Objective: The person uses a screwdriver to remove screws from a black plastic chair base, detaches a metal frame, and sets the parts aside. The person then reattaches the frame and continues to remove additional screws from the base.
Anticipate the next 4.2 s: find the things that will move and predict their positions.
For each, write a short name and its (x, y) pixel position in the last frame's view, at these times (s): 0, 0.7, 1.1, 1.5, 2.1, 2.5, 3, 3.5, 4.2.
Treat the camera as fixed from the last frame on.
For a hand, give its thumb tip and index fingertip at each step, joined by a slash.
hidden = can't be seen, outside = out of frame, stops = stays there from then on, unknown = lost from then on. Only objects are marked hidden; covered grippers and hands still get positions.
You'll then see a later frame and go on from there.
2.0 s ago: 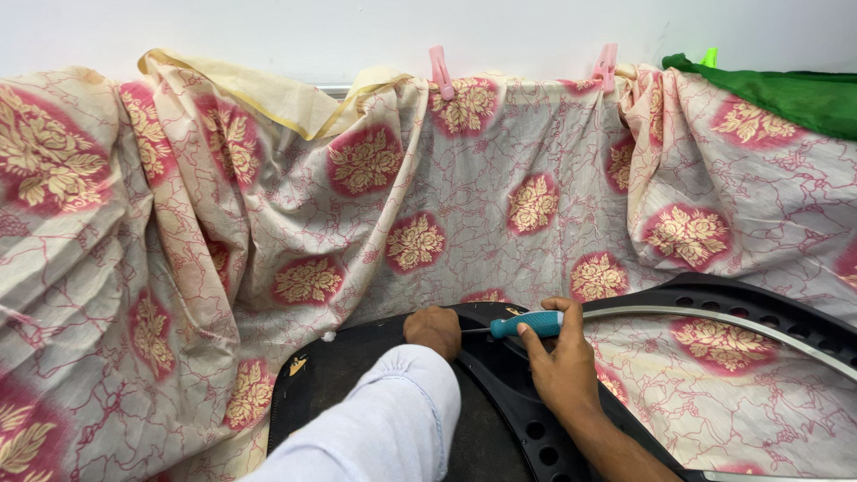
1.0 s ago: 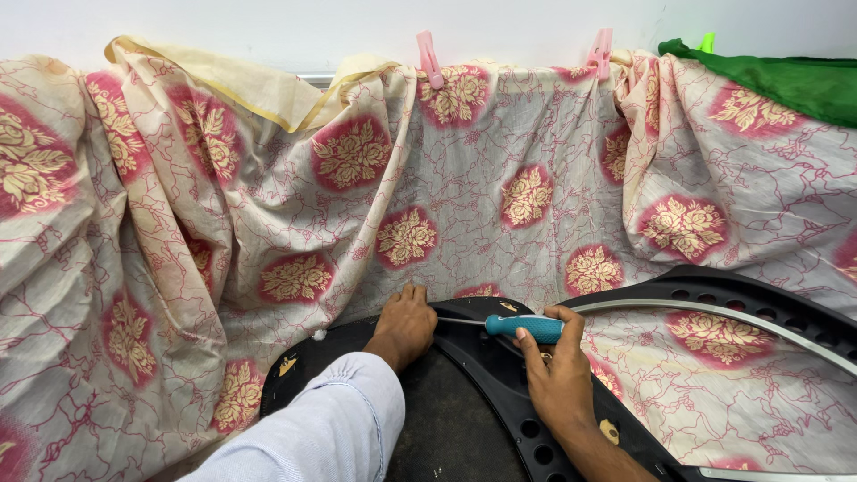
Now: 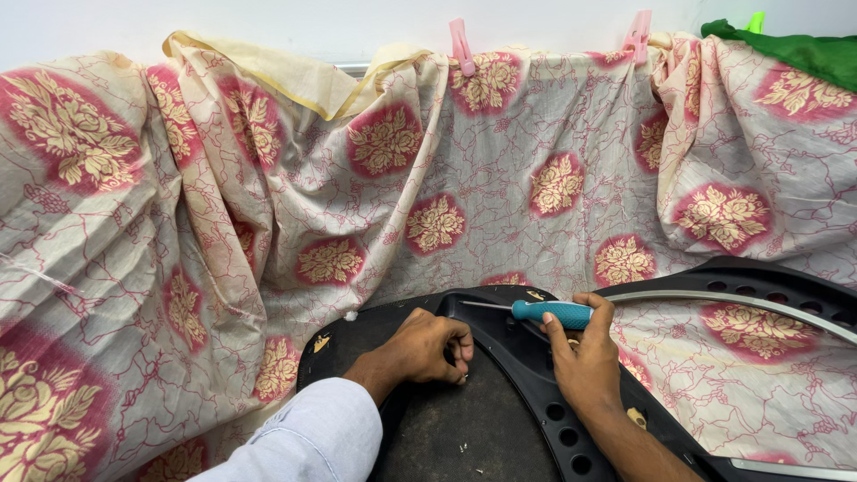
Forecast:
teal-handled screwdriver: (541, 312) (555, 300) (575, 269) (580, 240) (579, 242) (581, 240) (603, 262) (619, 330) (630, 379)
black plastic chair armrest: (520, 355) (509, 332) (525, 292) (515, 245) (501, 253) (494, 261) (487, 282) (452, 375) (450, 359)
left hand: (462, 383)/(464, 361) (433, 337)/(413, 317) (439, 242)/(434, 257) (467, 149)/(443, 159) (490, 139)/(495, 120) (466, 148)/(502, 96) (561, 229)/(521, 168) outside/(575, 424) (625, 470)/(649, 437)
right hand: (549, 316)/(579, 298) (566, 309)/(592, 307) (584, 272)/(615, 271) (575, 234)/(600, 238) (569, 235)/(593, 239) (565, 232)/(590, 234) (607, 247)/(623, 248) (648, 339)/(664, 330) (665, 381)/(682, 389)

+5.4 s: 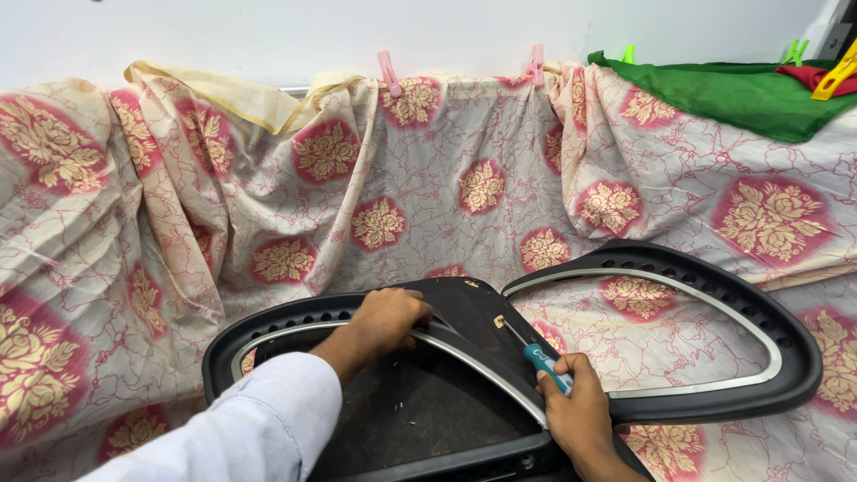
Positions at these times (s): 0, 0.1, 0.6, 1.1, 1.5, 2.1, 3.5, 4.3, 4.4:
teal-handled screwdriver: (537, 357) (538, 357) (539, 359) (536, 358) (537, 361) (543, 357) (543, 317) (535, 319) (536, 312)
black plastic chair armrest: (388, 328) (388, 328) (412, 340) (410, 335) (412, 327) (413, 325) (382, 327) stops
curved silver metal strip: (422, 337) (420, 337) (423, 334) (418, 295) (413, 285) (455, 262) (404, 350) (371, 411) (367, 412)
left hand: (408, 343)/(424, 323) (404, 345)/(418, 327) (412, 342)/(410, 328) (410, 303)/(410, 298) (409, 289)/(403, 288) (466, 279)/(447, 269) (438, 354)/(438, 342) (425, 416)/(422, 396) (420, 412)/(419, 392)
right hand: (541, 376)/(554, 373) (543, 376)/(556, 373) (542, 375)/(555, 375) (540, 376)/(553, 377) (537, 376)/(553, 379) (558, 367)/(563, 365) (537, 348)/(530, 332) (506, 333)/(505, 336) (506, 328)/(507, 330)

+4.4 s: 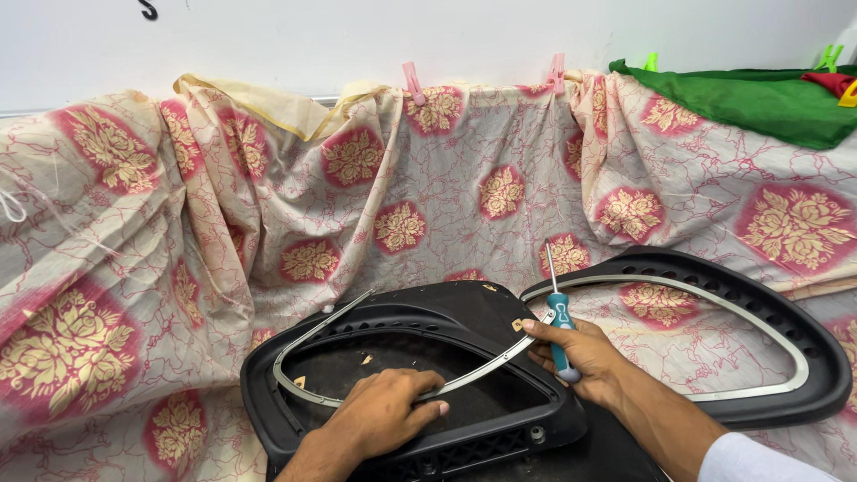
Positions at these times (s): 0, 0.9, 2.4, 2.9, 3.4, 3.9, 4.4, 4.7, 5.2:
teal-handled screwdriver: (558, 312) (555, 309) (575, 331) (633, 334) (728, 374) outside outside outside outside
black plastic chair armrest: (408, 321) (407, 316) (433, 295) (478, 319) (579, 409) outside outside outside outside
curved silver metal strip: (391, 400) (387, 393) (397, 393) (432, 444) outside outside outside outside outside
left hand: (442, 403)/(442, 384) (306, 368)/(278, 354) (270, 332)/(289, 335) (284, 405)/(303, 400) outside outside outside outside outside
right hand: (528, 326)/(529, 328) (530, 319)/(526, 326) (552, 337)/(548, 355) (608, 342)/(595, 360) (703, 386)/(690, 408) outside outside outside outside

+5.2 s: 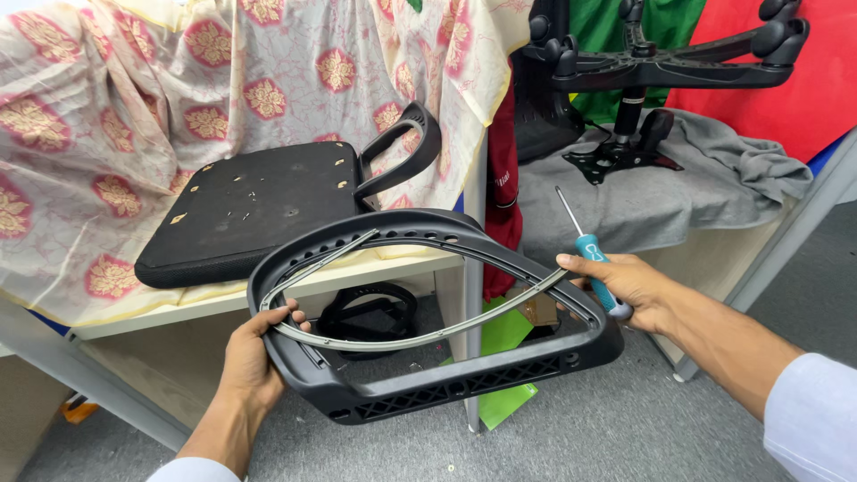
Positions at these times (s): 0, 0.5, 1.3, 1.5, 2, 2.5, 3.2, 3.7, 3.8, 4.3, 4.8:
teal-handled screwdriver: (591, 252) (718, 259) (842, 252) (830, 235) (742, 179) (689, 156) (650, 146) (646, 134) (641, 134) (642, 133) (635, 144)
black plastic chair armrest: (428, 228) (545, 242) (643, 179) (647, 162) (606, 140) (578, 143) (559, 140) (559, 147) (556, 146) stops
curved silver metal strip: (395, 345) (514, 387) (607, 270) (616, 242) (596, 190) (571, 183) (557, 169) (562, 174) stops
left hand: (281, 309)/(293, 304) (400, 343)/(411, 355) (513, 216)/(517, 221) (525, 191)/(528, 198) (501, 165)/(488, 166) (484, 172)/(464, 181) (489, 155)/(452, 145) (525, 139)/(511, 125) (529, 145)/(514, 134) (536, 151)/(517, 141) (535, 152)/(517, 144)
right hand: (563, 260)/(564, 276) (690, 272)/(693, 288) (803, 245)/(793, 269) (793, 225)/(784, 247) (713, 178)/(710, 195) (663, 161)/(667, 167) (624, 150)/(632, 158) (622, 137)/(634, 144) (617, 138)/(626, 144) (618, 139)/(624, 145) (634, 124)/(624, 143)

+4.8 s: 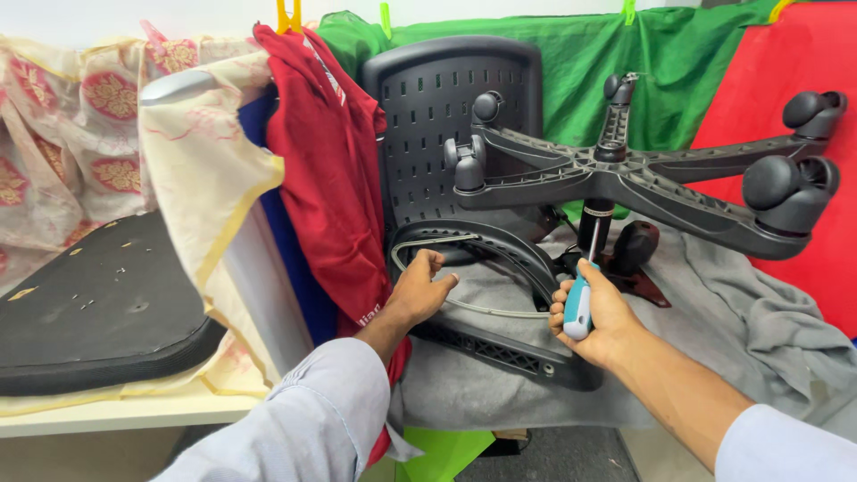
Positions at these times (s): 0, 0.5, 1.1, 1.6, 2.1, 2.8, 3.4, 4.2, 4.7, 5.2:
teal-handled screwdriver: (581, 288) (547, 360) outside outside (101, 425) (102, 354) (176, 255) (147, 122) (145, 171) (137, 201)
black plastic chair armrest: (245, 259) (245, 259) (245, 259) (245, 259) (245, 259) (245, 259) (235, 205) (177, 168) (69, 152) (63, 176)
left hand: (455, 275)/(439, 257) (449, 355)/(439, 320) (243, 434)/(242, 375) (131, 401)/(121, 347) (73, 383)/(83, 342) (99, 336)/(118, 305) (217, 318)/(236, 255) (203, 214)/(202, 210) (105, 183)/(90, 180) (76, 214)/(66, 213)
right hand: (582, 260)/(567, 285) (547, 320)/(527, 353) (320, 435)/outside (128, 477)/outside (79, 406)/(90, 431) (81, 357)/(96, 361) (162, 278)/(164, 278) (137, 139)/(149, 142) (132, 180)/(142, 185) (125, 213)/(130, 214)

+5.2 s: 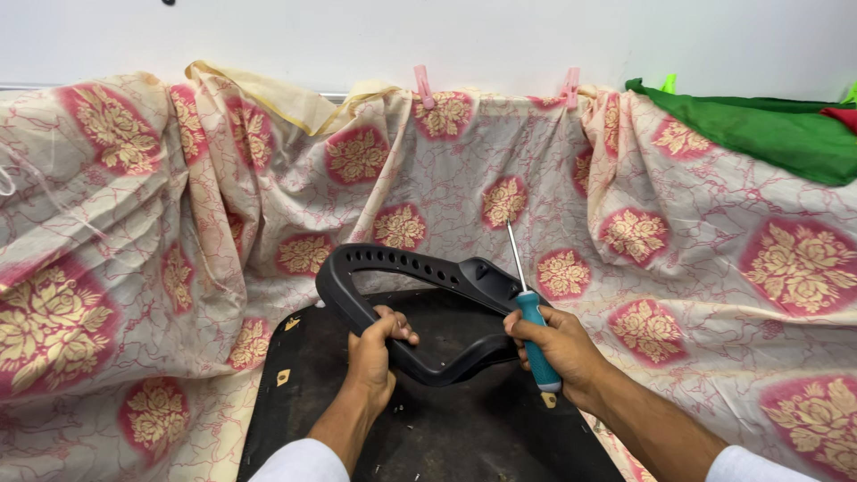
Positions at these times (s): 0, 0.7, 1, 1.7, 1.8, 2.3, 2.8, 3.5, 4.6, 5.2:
teal-handled screwdriver: (530, 312) (483, 311) (465, 315) (552, 318) (561, 319) (559, 315) (560, 320) (557, 321) (556, 323) (559, 334)
black plastic chair armrest: (422, 273) (374, 308) (372, 321) (397, 325) (397, 325) (405, 311) (409, 309) (410, 311) (410, 315) (404, 318)
left hand: (400, 325)/(389, 323) (308, 367)/(289, 363) (288, 387)/(264, 389) (453, 358)/(452, 337) (483, 369)/(492, 349) (529, 385)/(536, 379) (529, 388)/(536, 385) (532, 393)/(538, 386) (532, 399)/(537, 392) (519, 405)/(539, 395)
right hand: (510, 329)/(509, 329) (483, 312)/(464, 312) (472, 317)/(447, 319) (551, 297)/(581, 265) (560, 297)/(582, 259) (552, 303)/(558, 255) (556, 311)/(562, 263) (551, 312)/(553, 261) (541, 310)/(550, 279) (540, 308)/(543, 280)

